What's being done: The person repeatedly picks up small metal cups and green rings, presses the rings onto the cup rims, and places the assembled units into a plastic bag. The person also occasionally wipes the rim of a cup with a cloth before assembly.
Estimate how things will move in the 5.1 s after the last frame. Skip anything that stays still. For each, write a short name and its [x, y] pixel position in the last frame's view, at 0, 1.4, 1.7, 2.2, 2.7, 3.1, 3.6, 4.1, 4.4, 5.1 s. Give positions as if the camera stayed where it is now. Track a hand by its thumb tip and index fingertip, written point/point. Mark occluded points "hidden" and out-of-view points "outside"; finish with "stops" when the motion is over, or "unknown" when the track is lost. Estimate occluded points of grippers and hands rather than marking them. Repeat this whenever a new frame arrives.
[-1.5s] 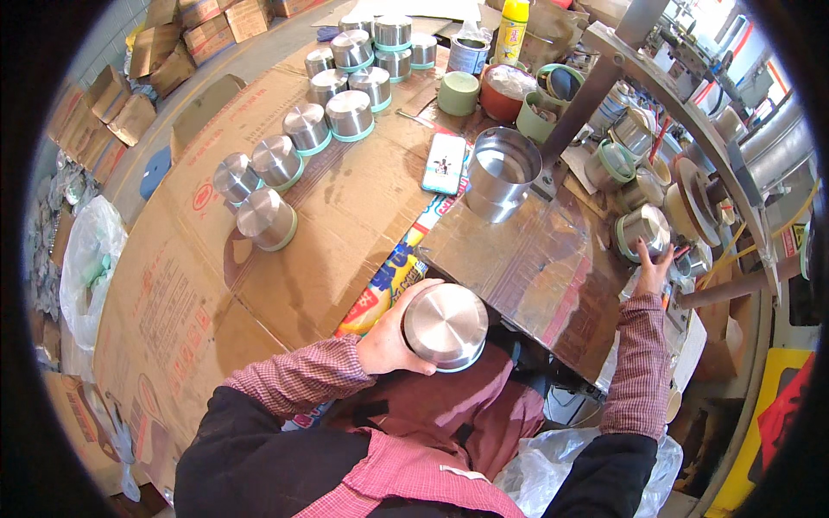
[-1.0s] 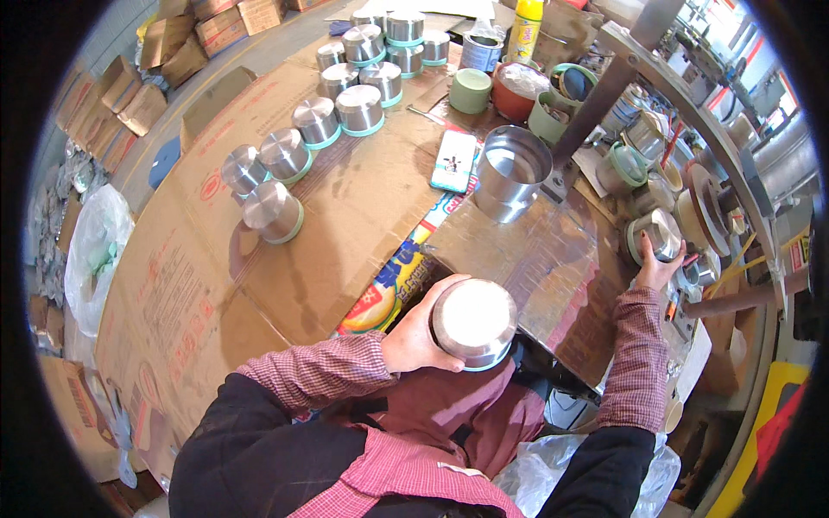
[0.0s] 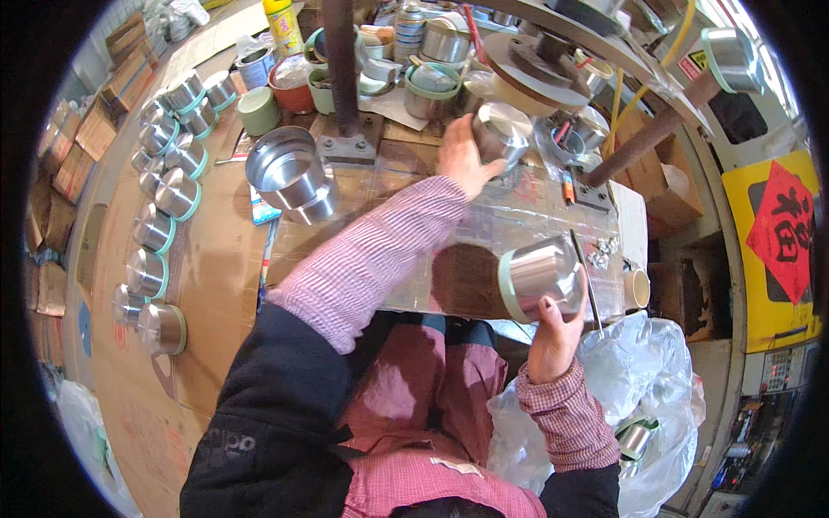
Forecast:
steel cup with green ring: [541, 278] [470, 286] [474, 286] [477, 284] [474, 290] [479, 287] [475, 281] stops
small crumpled white cloth: hidden [513, 280] [519, 274] [517, 284] [499, 308] [466, 311] [480, 297] [512, 280] [485, 292] [564, 269]
left hand: [503, 168]/[469, 111] [461, 320]/[456, 250] [460, 319]/[455, 248] [464, 320]/[457, 250] [466, 323]/[457, 258] [469, 318]/[459, 256] [463, 316]/[455, 249] stops
right hand: [541, 302]/[577, 264] [513, 301]/[518, 302] [520, 292]/[523, 285] [515, 295]/[521, 286] [506, 316]/[514, 311] [473, 324]/[482, 320] [483, 310]/[493, 303] [502, 298]/[511, 291] [493, 307]/[503, 301] [517, 301]/[521, 295]

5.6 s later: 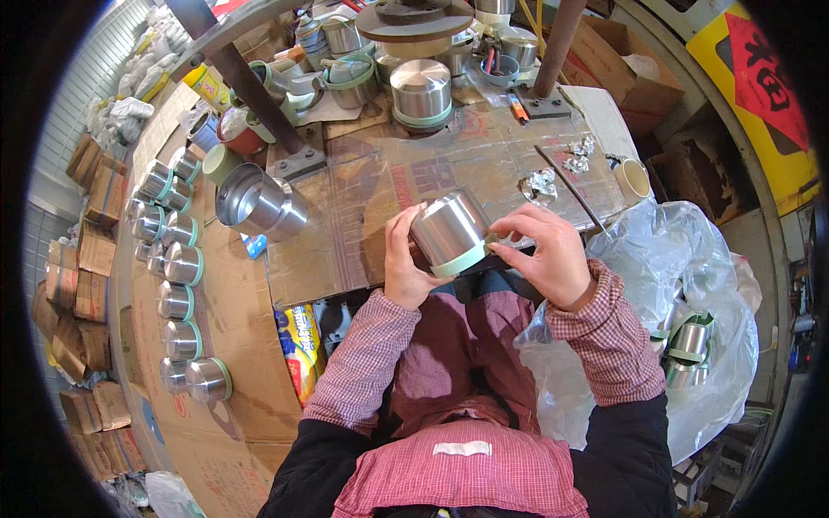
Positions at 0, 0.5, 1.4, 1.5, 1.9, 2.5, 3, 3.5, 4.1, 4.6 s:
steel cup with green ring: [452, 232] [453, 232] [454, 236] [455, 236] [497, 308] [682, 347] hidden hidden hidden hidden
steel cup with green ring: [421, 93] [421, 93] [421, 93] [421, 93] [421, 93] [421, 93] [421, 93] [421, 93] [419, 90] [535, 140]
steel cup with green ring: [209, 379] [209, 379] [209, 379] [209, 379] [209, 379] [209, 379] [215, 371] [263, 346] [354, 121] [425, 93]
left hand: [455, 267]/[415, 208] [457, 267]/[416, 208] [459, 268]/[417, 213] [459, 268]/[416, 213] [493, 345]/[468, 284] [352, 378]/[341, 357] [230, 371]/[196, 363] [285, 370]/[215, 341] [375, 125]/[308, 127] [442, 108]/[377, 75]
right hand: [497, 247]/[499, 236] [504, 234]/[507, 231] [505, 242]/[511, 239] [519, 234]/[527, 232] [492, 349]/[506, 248] [680, 348]/[695, 335] [621, 275]/[624, 275] [433, 119]/[478, 82] [407, 109]/[448, 58] [535, 155]/[571, 118]

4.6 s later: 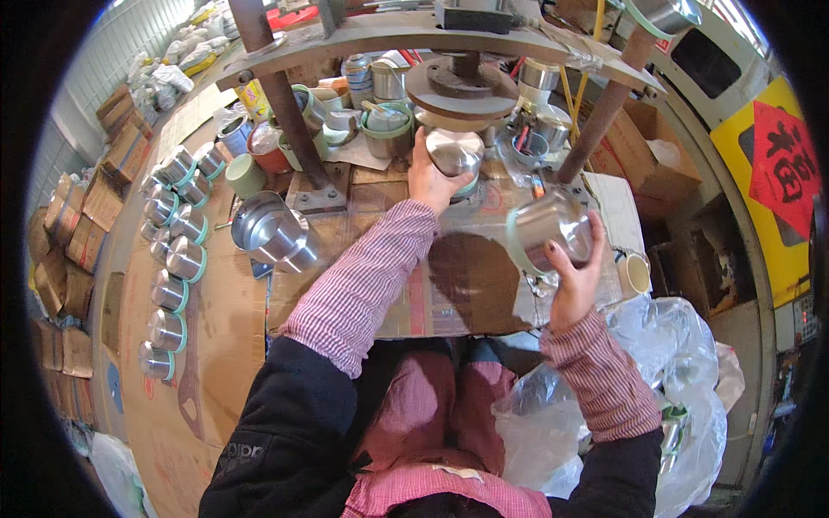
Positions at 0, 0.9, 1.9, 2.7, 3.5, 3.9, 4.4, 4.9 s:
steel cup with green ring: [549, 233] [655, 380] hidden hidden hidden hidden hidden hidden
steel cup with green ring: [455, 158] [451, 164] [451, 164] [451, 164] [458, 157] [527, 230] [657, 397] [655, 412]
steel cup with green ring: [157, 360] [157, 360] [171, 354] [194, 353] [371, 198] [453, 157] [452, 165] [452, 165]
steel cup with green ring: [167, 329] [167, 329] [167, 329] [167, 329] [167, 329] [167, 329] [167, 329] [221, 325]
left hand: [467, 176]/[414, 130] [574, 396]/[587, 381] [163, 321]/[154, 314] [211, 369]/[172, 352] [394, 217]/[340, 188] [466, 175]/[426, 137] [384, 320]/[372, 264] [213, 320]/[198, 294]
right hand: [546, 246]/[588, 213] [650, 385]/[667, 366] [581, 368]/[592, 387] [495, 357]/[514, 373] [442, 165]/[501, 139] [524, 245]/[564, 213] [633, 415]/[683, 392] [644, 409]/[658, 393]

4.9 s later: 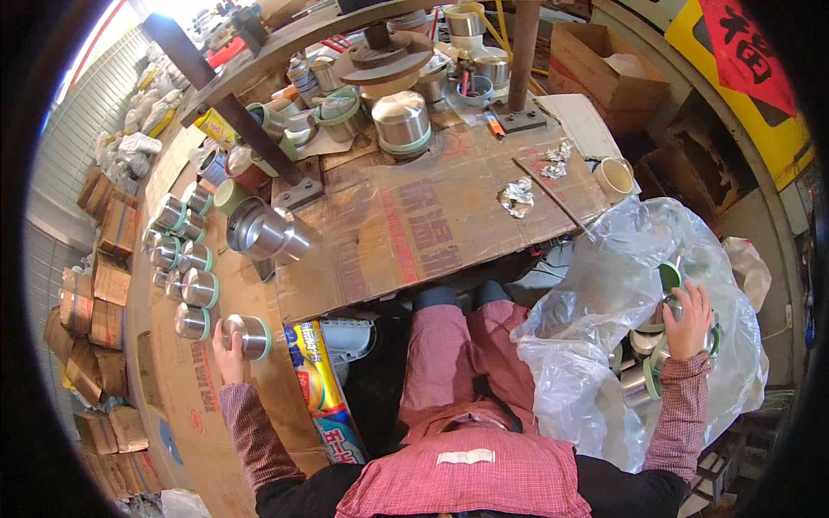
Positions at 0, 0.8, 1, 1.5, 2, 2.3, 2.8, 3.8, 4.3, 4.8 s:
steel cup with green ring: [402, 124] [402, 124] [402, 124] [404, 128] [452, 158] [519, 219] [709, 337] hidden hidden hidden
steel cup with green ring: [246, 338] [341, 267] [337, 266] [338, 239] [392, 127] [402, 126] stops
steel cup with green ring: [199, 289] [199, 289] [199, 289] [199, 289] [199, 289] [199, 289] [199, 289] [208, 284] [222, 284] [308, 291]
left hand: [238, 336]/[218, 316] [354, 291]/[327, 239] [359, 289]/[298, 245] [360, 262]/[295, 223] [409, 140]/[350, 118] [417, 142]/[373, 123] [413, 311]/[414, 285] [221, 284]/[196, 274] [233, 287]/[204, 276] [338, 318]/[263, 281]
right hand: [668, 312]/[677, 292] [550, 287]/[565, 294] [519, 271]/[535, 276] [405, 143]/[444, 101] [448, 179]/[491, 135] [517, 256]/[558, 188] [692, 346]/[727, 335] [714, 295]/[729, 281] [633, 265]/[629, 246] [418, 150]/[451, 106]

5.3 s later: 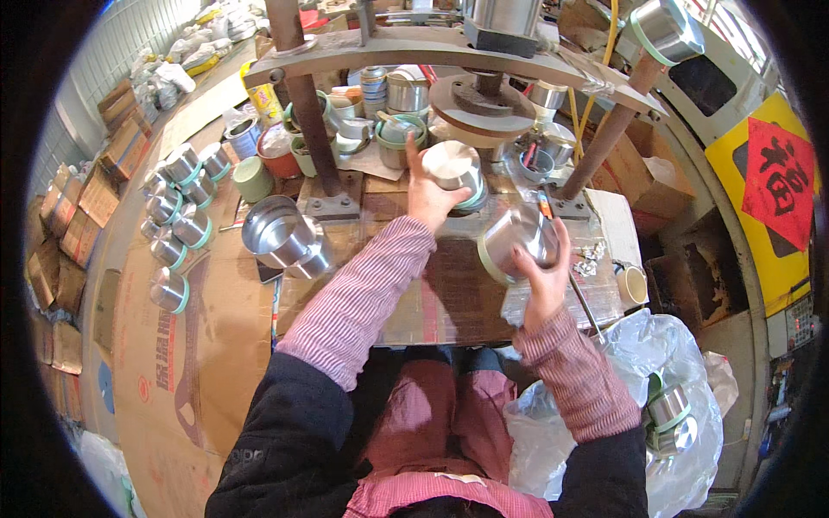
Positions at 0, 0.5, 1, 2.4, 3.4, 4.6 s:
steel cup with green ring: [517, 243] [575, 341] [573, 378] [682, 447] hidden hidden
steel cup with green ring: [170, 290] [170, 290] [173, 283] [397, 285] [406, 273] [463, 177]
steel cup with green ring: [453, 175] [464, 178] [464, 178] [464, 178] [464, 178] [611, 405]
left hand: [465, 193]/[403, 138] [366, 291]/[333, 240] [182, 273]/[164, 256] [396, 320]/[374, 259] [411, 303]/[384, 248] [533, 387]/[536, 374]
right hand: [515, 253]/[556, 221] [571, 361]/[608, 317] [560, 397]/[600, 355] [665, 459]/[688, 458] [483, 213]/[522, 179] [597, 430]/[644, 394]

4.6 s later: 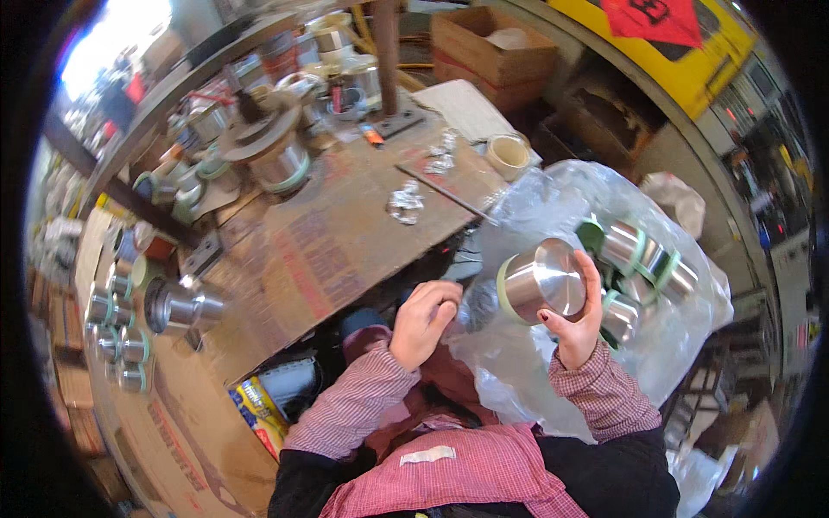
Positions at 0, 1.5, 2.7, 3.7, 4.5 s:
steel cup with green ring: [544, 281] [638, 274] hidden hidden hidden
large clear plastic bag: [596, 291] [651, 315] [522, 292] hidden hidden
left hand: [452, 304]/[451, 290] [532, 295]/[535, 263] [188, 384]/[183, 374] [149, 377]/[119, 367] [109, 279]/[93, 286]
right hand: [538, 315]/[576, 253] [700, 285]/[698, 272] [368, 310]/[373, 307] [311, 294]/[292, 277] [304, 295]/[285, 282]

